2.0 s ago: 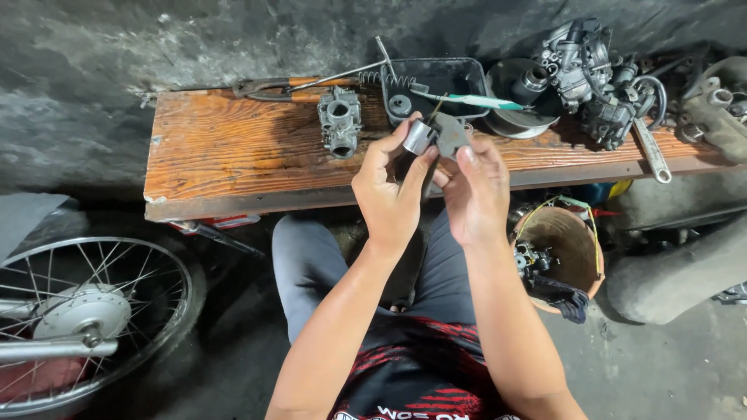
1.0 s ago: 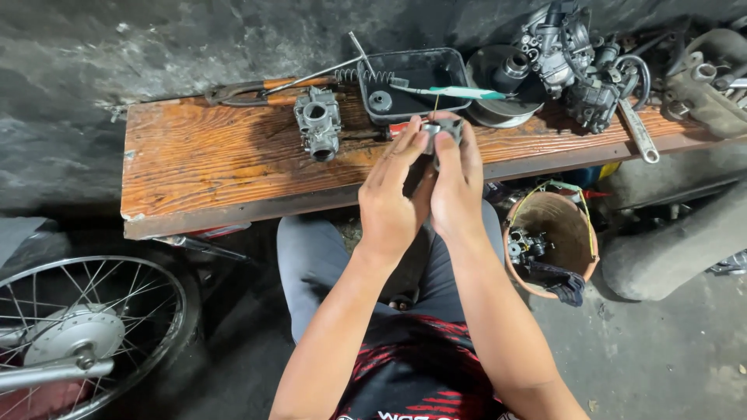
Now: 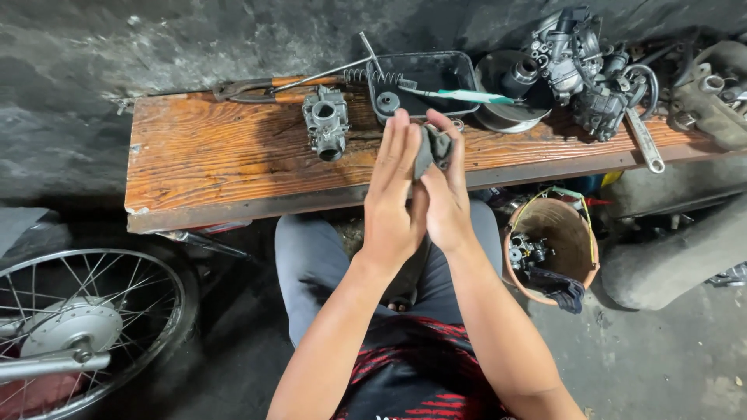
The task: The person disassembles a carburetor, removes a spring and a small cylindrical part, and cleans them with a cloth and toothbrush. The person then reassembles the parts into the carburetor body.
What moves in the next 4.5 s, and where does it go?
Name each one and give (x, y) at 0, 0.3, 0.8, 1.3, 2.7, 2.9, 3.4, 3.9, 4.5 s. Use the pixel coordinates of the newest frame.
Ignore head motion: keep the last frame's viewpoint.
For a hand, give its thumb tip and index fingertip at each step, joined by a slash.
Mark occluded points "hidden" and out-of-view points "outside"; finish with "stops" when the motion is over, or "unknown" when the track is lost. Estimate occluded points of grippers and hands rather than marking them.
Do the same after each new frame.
silver cylindrical throttle slide with needle: hidden hidden hidden hidden (439, 159) (438, 156) (418, 151) (413, 160) (419, 154)
gray cloth rag: (432, 147) (444, 143) (422, 148) (420, 153) (446, 141) (468, 145) (447, 139) (437, 147) (452, 142)
left hand: (423, 169)/(416, 126) (385, 175)/(400, 129) (426, 161)/(416, 127) (405, 154)/(408, 157) (442, 171)/(428, 138) (443, 169)/(426, 135) (435, 163)/(414, 136) (431, 171)/(413, 136) (434, 169)/(413, 128)
right hand: (419, 161)/(428, 119) (436, 141)/(440, 112) (448, 130)/(411, 127) (442, 140)/(415, 135) (458, 120)/(425, 135) (454, 121)/(424, 132) (451, 148)/(456, 124) (428, 161)/(435, 134) (457, 158)/(473, 128)

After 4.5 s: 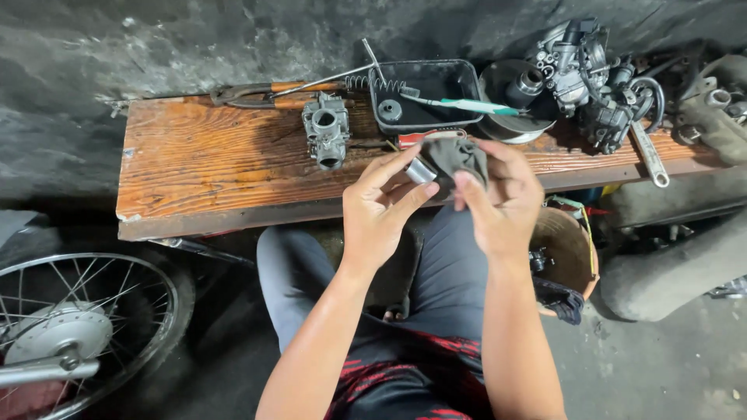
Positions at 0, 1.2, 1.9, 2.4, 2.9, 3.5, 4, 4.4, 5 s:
silver cylindrical throttle slide with needle: (421, 171) (423, 161) (428, 172) (386, 180) (409, 198) (400, 203) (412, 202) (423, 198) (408, 176)
gray cloth rag: (455, 160) (465, 189) (435, 229) (462, 213) (444, 203) (442, 211) (450, 209) (458, 222) (443, 201)
left hand: (437, 187)/(416, 144) (429, 170)/(373, 120) (444, 191)/(414, 140) (406, 192)/(379, 148) (418, 206)/(396, 155) (413, 214)/(388, 195) (423, 214)/(400, 218) (424, 201)/(424, 207) (408, 188)/(411, 152)
right hand: (460, 176)/(477, 146) (442, 168)/(449, 166) (439, 178)/(468, 160) (475, 172)/(464, 147) (435, 184)/(424, 173) (433, 214)/(424, 191) (441, 196)/(437, 191) (433, 195)/(436, 190) (431, 171)/(429, 171)

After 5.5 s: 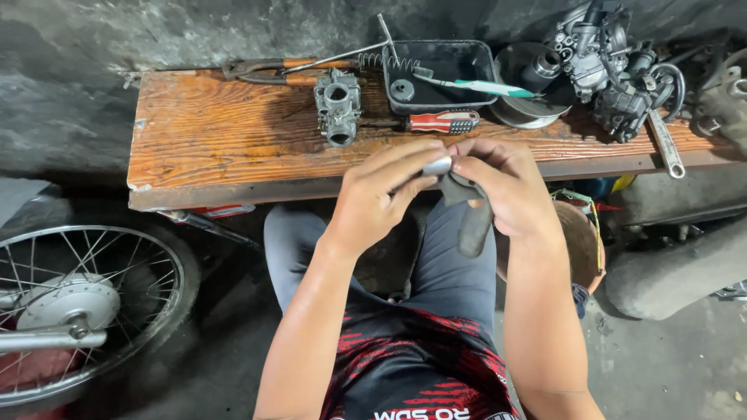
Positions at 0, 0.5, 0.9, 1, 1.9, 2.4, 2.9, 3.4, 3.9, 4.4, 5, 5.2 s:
silver cylindrical throttle slide with needle: (438, 166) (400, 147) (413, 148) (423, 149) (456, 144) (437, 157) (436, 158) (444, 155) (451, 152) (451, 153) (449, 158) (436, 159)
gray cloth rag: (468, 208) (460, 158) (433, 141) (426, 133) (424, 149) (426, 139) (408, 142) (441, 135) (411, 171) (419, 159) (418, 188) (407, 190)
left hand: (437, 177)/(445, 148) (420, 160)/(395, 133) (430, 158)/(407, 149) (428, 156)/(419, 161) (410, 161)/(412, 160) (427, 170)/(410, 169) (419, 168)/(392, 154) (434, 174)/(443, 160) (422, 172)/(416, 145) (433, 172)/(438, 160) (434, 179)/(439, 164) (416, 165)/(417, 155)
right hand: (450, 157)/(446, 161) (485, 137)/(469, 119) (436, 167)/(445, 152) (432, 168)/(447, 142) (487, 134)/(454, 126) (441, 173)/(451, 140) (437, 162)/(447, 142) (447, 160)/(441, 142) (473, 154)/(463, 142) (464, 156)/(464, 146) (465, 157)/(460, 154) (450, 158)/(450, 151)

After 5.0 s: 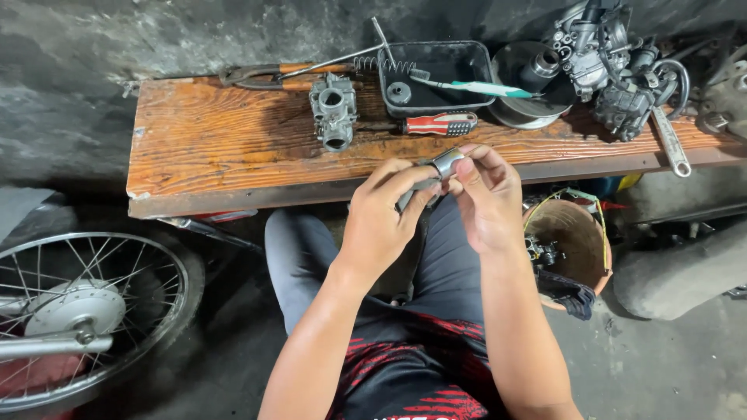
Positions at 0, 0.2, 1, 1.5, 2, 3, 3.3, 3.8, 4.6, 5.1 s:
silver cylindrical throttle slide with needle: (448, 163) (435, 164) (397, 133) (413, 118) (400, 117) (401, 125) (402, 121) (403, 124) (405, 127) (397, 124)
gray cloth rag: (416, 196) (405, 199) (348, 153) (248, 48) (270, 65) (261, 80) stops
small gray metal carburetor body: (334, 111) (334, 111) (334, 111) (334, 111) (334, 111) (336, 109) (336, 108) (339, 123) (335, 138) (331, 130)
left hand: (432, 186)/(436, 171) (413, 173)/(414, 163) (359, 163)/(343, 169) (255, 67)/(254, 55) (272, 78)/(262, 65) (348, 141)/(322, 83) (341, 135)/(323, 86) (350, 151)/(322, 135) (359, 161)/(338, 111) (350, 150)/(321, 117)
right hand: (464, 162)/(459, 159) (448, 164)/(448, 155) (422, 131)/(395, 133) (404, 124)/(430, 104) (394, 127)/(404, 112) (391, 131)/(413, 136) (397, 126)/(409, 132) (404, 124)/(413, 130) (409, 123)/(412, 136) (403, 126)/(403, 133)

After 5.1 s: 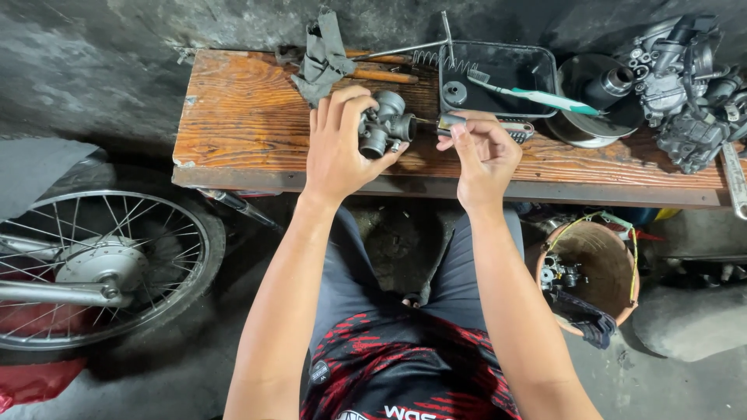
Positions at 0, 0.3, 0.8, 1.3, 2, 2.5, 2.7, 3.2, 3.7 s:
silver cylindrical throttle slide with needle: (451, 125) (442, 127) (425, 131) (425, 133) (424, 135) hidden hidden hidden hidden
left hand: (396, 145)/(376, 108) (397, 137)/(367, 104) (395, 149)/(378, 108) (395, 149)/(378, 106) (393, 157)/(382, 111) (391, 156)/(380, 112) (392, 155)/(381, 109) (386, 140)/(384, 93) (388, 149)/(377, 98)
right hand: (457, 127)/(455, 134) (443, 133)/(448, 135) (425, 144)/(432, 140) (420, 143)/(435, 123) (414, 143)/(425, 123) (415, 144)/(426, 121) (415, 145)/(426, 120) (431, 129)/(437, 112) (435, 133)/(432, 132)

